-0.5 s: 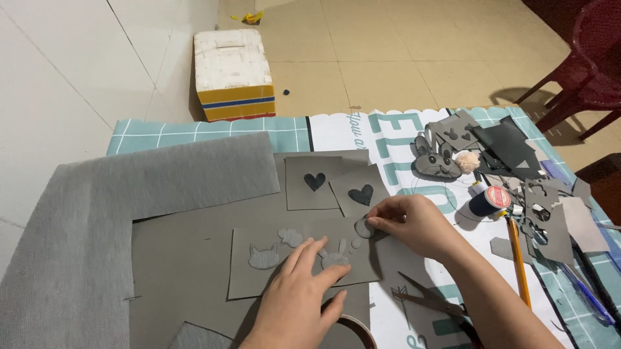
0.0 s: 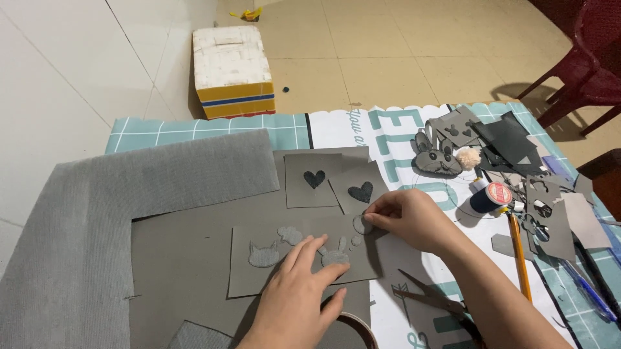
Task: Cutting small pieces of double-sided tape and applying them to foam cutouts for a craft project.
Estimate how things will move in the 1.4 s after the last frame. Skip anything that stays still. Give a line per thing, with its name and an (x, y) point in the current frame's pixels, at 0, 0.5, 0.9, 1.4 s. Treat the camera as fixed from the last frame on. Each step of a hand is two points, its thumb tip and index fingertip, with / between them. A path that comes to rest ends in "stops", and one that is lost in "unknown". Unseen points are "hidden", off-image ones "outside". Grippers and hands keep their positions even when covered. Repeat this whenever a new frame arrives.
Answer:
right hand: (366, 217)/(368, 222) (366, 218)/(367, 221) (364, 216)/(382, 218) (351, 218)/(380, 216)

